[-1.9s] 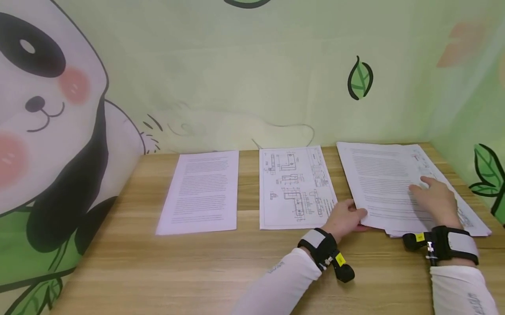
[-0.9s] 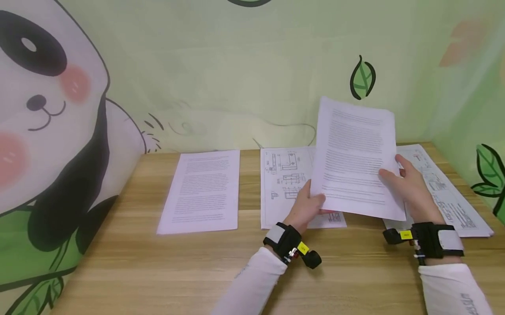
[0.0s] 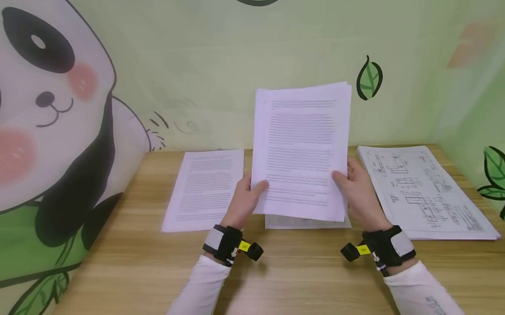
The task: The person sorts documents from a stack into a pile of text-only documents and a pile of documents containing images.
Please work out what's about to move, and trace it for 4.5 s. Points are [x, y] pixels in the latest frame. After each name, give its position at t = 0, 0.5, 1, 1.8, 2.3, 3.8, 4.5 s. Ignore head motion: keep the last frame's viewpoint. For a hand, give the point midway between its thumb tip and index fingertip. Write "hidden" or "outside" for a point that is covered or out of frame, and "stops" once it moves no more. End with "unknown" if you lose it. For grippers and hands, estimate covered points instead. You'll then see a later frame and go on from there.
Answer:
full-page text document: [301, 152] [260, 156] [228, 167] [208, 189] stops
left hand: [262, 173] [228, 171] [196, 174] [179, 190] [180, 190] [227, 168] [271, 176]
right hand: [325, 161] [287, 164] [253, 175] [237, 196] [237, 203] [307, 169] [367, 165]

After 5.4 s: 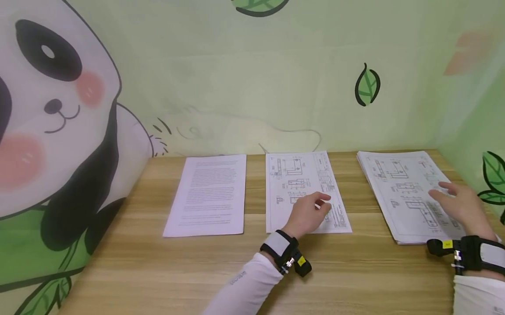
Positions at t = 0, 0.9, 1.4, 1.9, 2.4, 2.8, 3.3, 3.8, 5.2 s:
technical drawing document: [420, 195] [420, 194] [405, 190] [395, 190] [389, 183] [371, 162] [326, 158] [306, 177] [305, 192]
left hand: [322, 198] [362, 216] [367, 215] [361, 210] [354, 208] [329, 192] [289, 186] [269, 193] [266, 201]
right hand: [419, 183] [433, 192] [422, 190] [419, 189] [406, 179] [381, 171] [346, 167] [328, 179] [323, 187]

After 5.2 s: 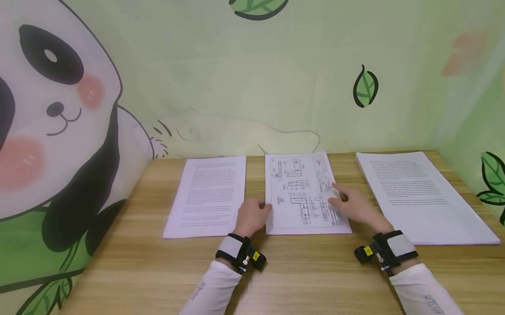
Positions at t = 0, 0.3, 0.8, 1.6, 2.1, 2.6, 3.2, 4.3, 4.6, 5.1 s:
partial-page text document: [420, 196] [420, 196] [420, 196] [417, 196] [409, 195] [400, 193] [394, 192] [382, 171] [360, 158] [318, 152]
left hand: [266, 202] [266, 196] [282, 189] [332, 201] [360, 215] [365, 216] [362, 210] [343, 202] [320, 192] [276, 182]
right hand: [322, 188] [338, 180] [391, 173] [428, 189] [426, 192] [425, 191] [420, 186] unknown

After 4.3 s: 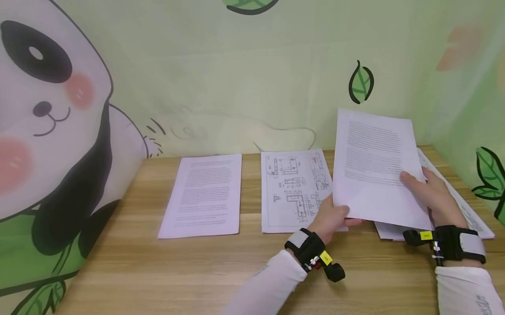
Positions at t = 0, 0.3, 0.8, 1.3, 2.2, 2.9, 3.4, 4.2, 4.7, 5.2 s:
partial-page text document: [378, 168] [355, 155] [313, 150] [271, 155] [213, 178] [206, 194] stops
left hand: [339, 199] [316, 190] [271, 181] [237, 179] [181, 192] [175, 204] [178, 205] [183, 190] [215, 183] [248, 181]

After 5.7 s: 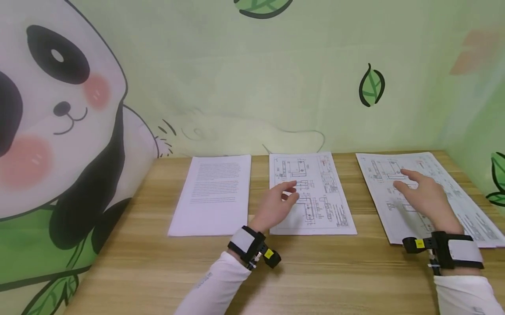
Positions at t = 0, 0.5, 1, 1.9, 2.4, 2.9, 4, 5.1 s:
technical drawing document: [421, 198] [421, 198] [417, 197] [396, 193] [381, 179] [346, 162] [309, 186] [309, 192]
left hand: [292, 186] [330, 202] [355, 210] [360, 210] [338, 201] [304, 189] [271, 200] [269, 201]
right hand: [383, 173] [417, 184] [428, 187] [409, 185] [400, 176] unknown

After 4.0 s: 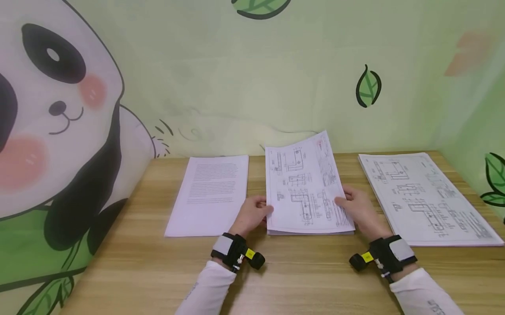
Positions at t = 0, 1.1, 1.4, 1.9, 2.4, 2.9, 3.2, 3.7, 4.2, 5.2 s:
technical drawing document: [423, 197] [423, 197] [423, 197] [423, 197] [423, 197] [423, 197] [422, 194] [413, 190] [400, 186] [372, 166]
left hand: [268, 200] [267, 201] [265, 196] [281, 189] [305, 193] [329, 203] [355, 214] [363, 213] [363, 210] [328, 192]
right hand: [327, 188] [329, 187] [333, 183] [375, 172] [415, 181] [430, 192] [434, 192] [423, 192] [419, 190] unknown

